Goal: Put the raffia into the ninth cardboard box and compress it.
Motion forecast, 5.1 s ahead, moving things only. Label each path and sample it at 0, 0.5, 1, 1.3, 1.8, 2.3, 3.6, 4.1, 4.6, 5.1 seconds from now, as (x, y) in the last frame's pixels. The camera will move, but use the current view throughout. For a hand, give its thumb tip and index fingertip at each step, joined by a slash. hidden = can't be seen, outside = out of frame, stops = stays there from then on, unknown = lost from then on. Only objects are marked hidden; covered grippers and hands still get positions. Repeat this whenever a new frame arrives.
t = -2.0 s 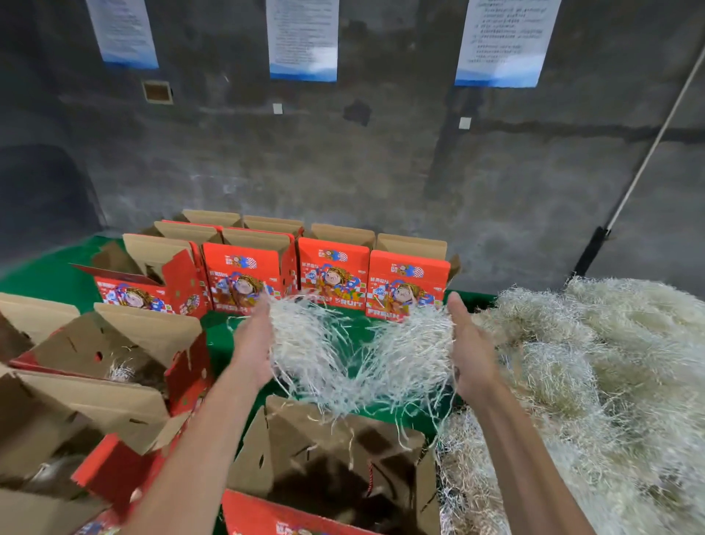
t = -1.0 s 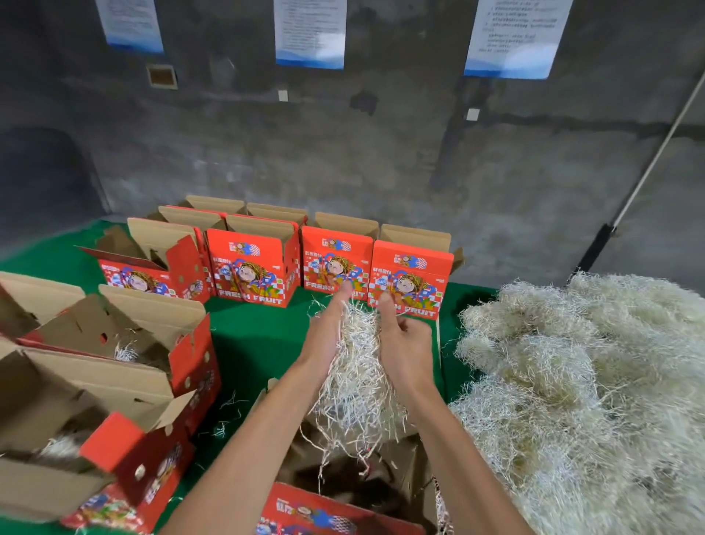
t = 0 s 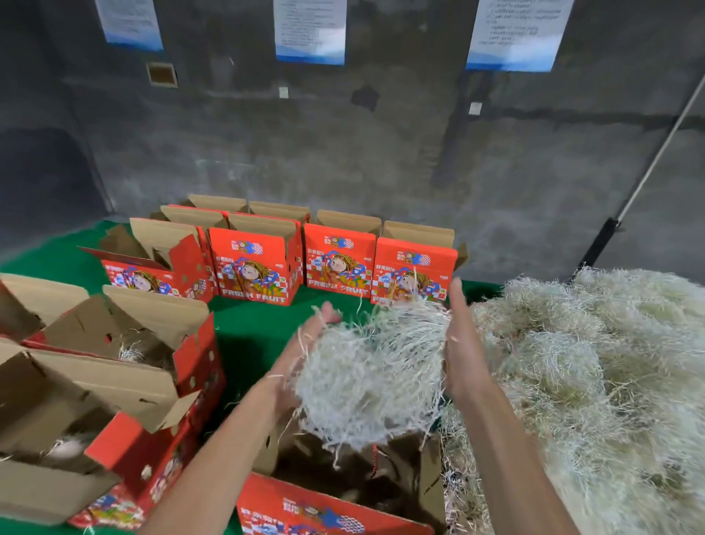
bunch of pale raffia: (371, 373) (377, 364) (374, 371) (365, 366) (371, 355) (371, 382) (361, 391) (354, 369) (357, 408) (365, 410)
left hand: (316, 316)/(321, 321) (351, 314)/(341, 311) (376, 308)/(353, 339) (337, 299)/(321, 312) (322, 287)/(324, 314) (373, 301)/(355, 338) (354, 310)/(320, 348) (268, 288)/(258, 327) (325, 318)/(341, 345) (360, 328)/(353, 322)
right hand: (444, 277)/(413, 289) (436, 305)/(420, 331) (407, 307)/(402, 348) (413, 298)/(404, 331) (437, 287)/(417, 322) (413, 296)/(416, 337) (398, 314)/(411, 361) (484, 329)/(462, 374) (393, 341)/(373, 337) (390, 349)/(380, 349)

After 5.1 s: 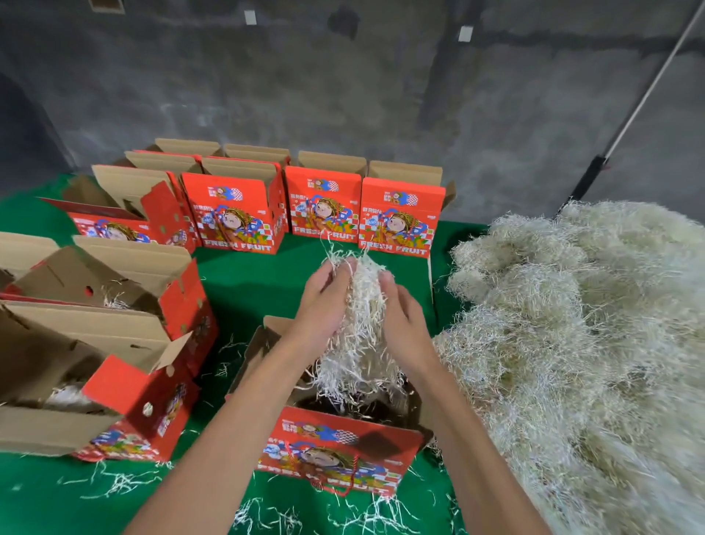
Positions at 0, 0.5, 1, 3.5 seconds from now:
bunch of pale raffia: (356, 336) (366, 339) (351, 333) (326, 443)
left hand: (348, 259)/(341, 256) (341, 256)/(326, 293) (299, 273)/(299, 287) (294, 411)/(310, 406)
right hand: (379, 275)/(369, 279) (421, 262)/(407, 289) (428, 266)/(395, 293) (364, 445)/(353, 408)

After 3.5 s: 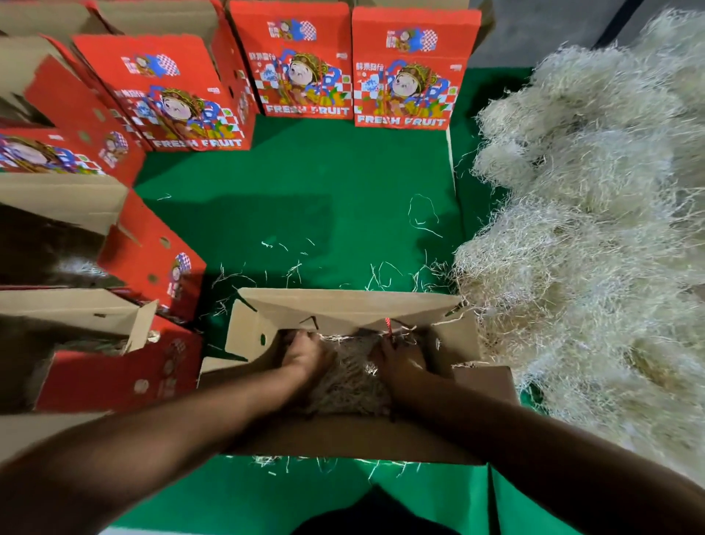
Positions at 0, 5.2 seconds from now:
bunch of pale raffia: (350, 377) (375, 380)
left hand: (310, 349)/(326, 338) (349, 397)/(361, 392)
right hand: (392, 378)/(375, 339) (405, 378)/(404, 373)

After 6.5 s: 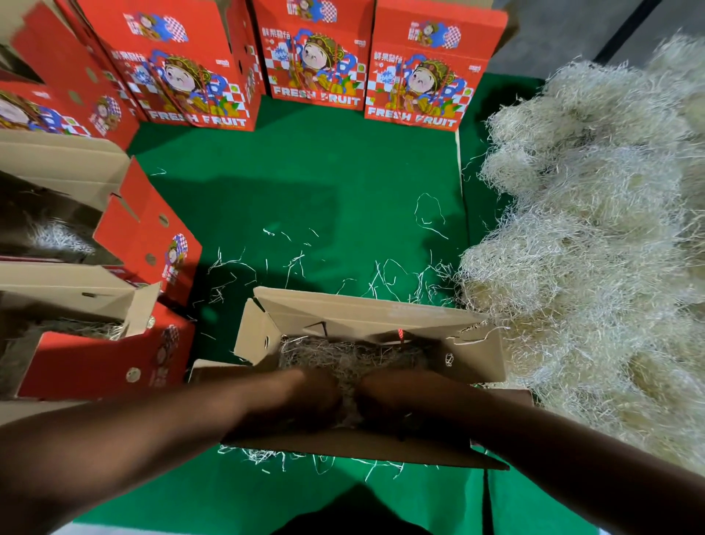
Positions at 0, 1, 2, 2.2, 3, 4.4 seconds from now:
bunch of pale raffia: (350, 370) (354, 354) (419, 300) (419, 300) (419, 300) hidden
red cardboard fruit box: (358, 381) (358, 381) (410, 331) (413, 334) (450, 327) (296, 192)
left hand: (323, 407)/(325, 396) (320, 344)/(331, 334) (402, 229)/(401, 210) (402, 225)/(400, 206) (401, 206)/(413, 191) (338, 158)/(315, 192)
right hand: (369, 411)/(370, 405) (384, 347)/(374, 337) (479, 221)/(467, 237) (467, 270)/(466, 274) (506, 222)/(508, 249) (378, 220)/(366, 224)

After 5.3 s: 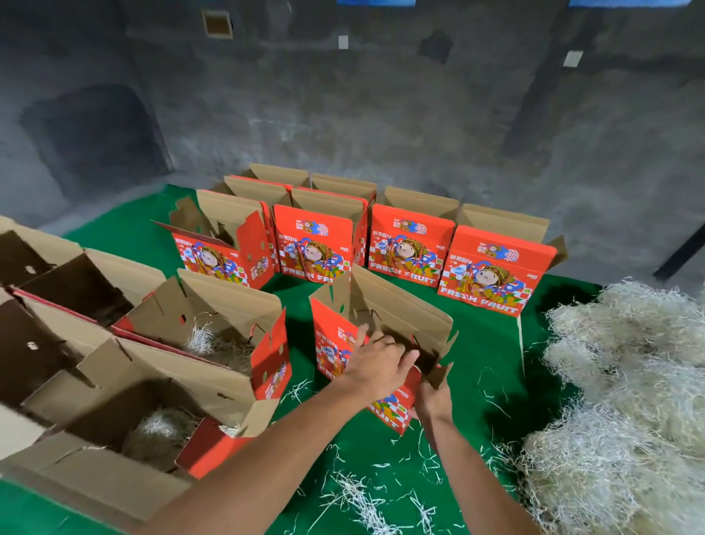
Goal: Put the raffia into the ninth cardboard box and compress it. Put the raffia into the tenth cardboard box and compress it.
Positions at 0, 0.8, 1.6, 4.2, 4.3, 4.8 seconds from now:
red cardboard fruit box: (377, 347) (273, 263) (206, 250) (344, 352) stops
red cardboard fruit box: (222, 245) (222, 245) (222, 245) (404, 330) (416, 342) (422, 393)
left hand: (411, 346)/(394, 360) (343, 287)/(325, 302) (274, 290)/(271, 295) (472, 353)/(471, 350) (489, 381)/(486, 378) (528, 467)/(480, 453)
right hand: (416, 377)/(420, 369) (348, 318)/(341, 321) (299, 315)/(296, 319) (459, 331)/(480, 335) (467, 345)/(484, 346) (502, 385)/(499, 398)

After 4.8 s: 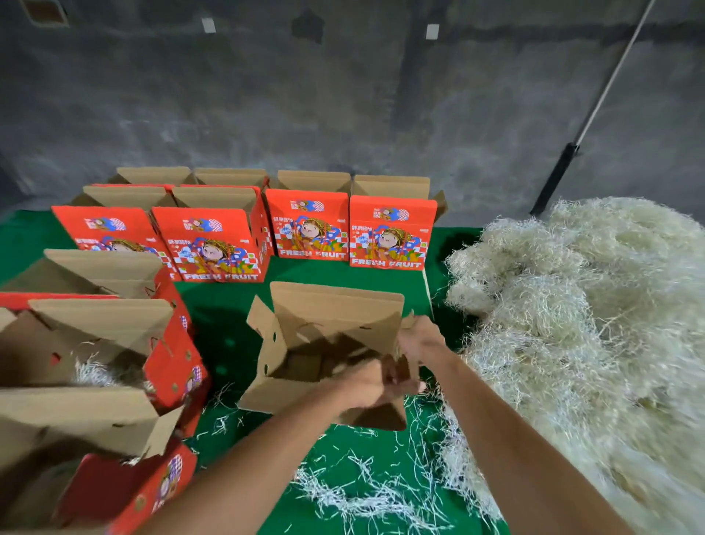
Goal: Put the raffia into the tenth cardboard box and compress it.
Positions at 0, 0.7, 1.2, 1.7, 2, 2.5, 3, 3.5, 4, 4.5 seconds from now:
red cardboard fruit box: (331, 355) (316, 459) (320, 508) (327, 475) stops
bunch of pale raffia: hidden hidden hidden (475, 465) (475, 465) (469, 465) (466, 446) (428, 328) (396, 290) (369, 245)
left hand: (425, 388)/(392, 391) (394, 464)/(361, 495) (402, 505)/(403, 500) (434, 432)/(440, 436) (427, 428)/(433, 431) (417, 423)/(423, 424) (394, 423)/(401, 425) (369, 335)/(364, 329) (382, 278)/(377, 265) (352, 203)/(349, 216)
right hand: (402, 328)/(402, 339) (412, 399)/(408, 412) (425, 409)/(423, 451) (452, 501)/(476, 458) (482, 491)/(481, 470) (497, 439)/(509, 415) (486, 431)/(500, 423) (426, 286)/(452, 267) (408, 246)/(413, 232) (384, 329)/(398, 303)

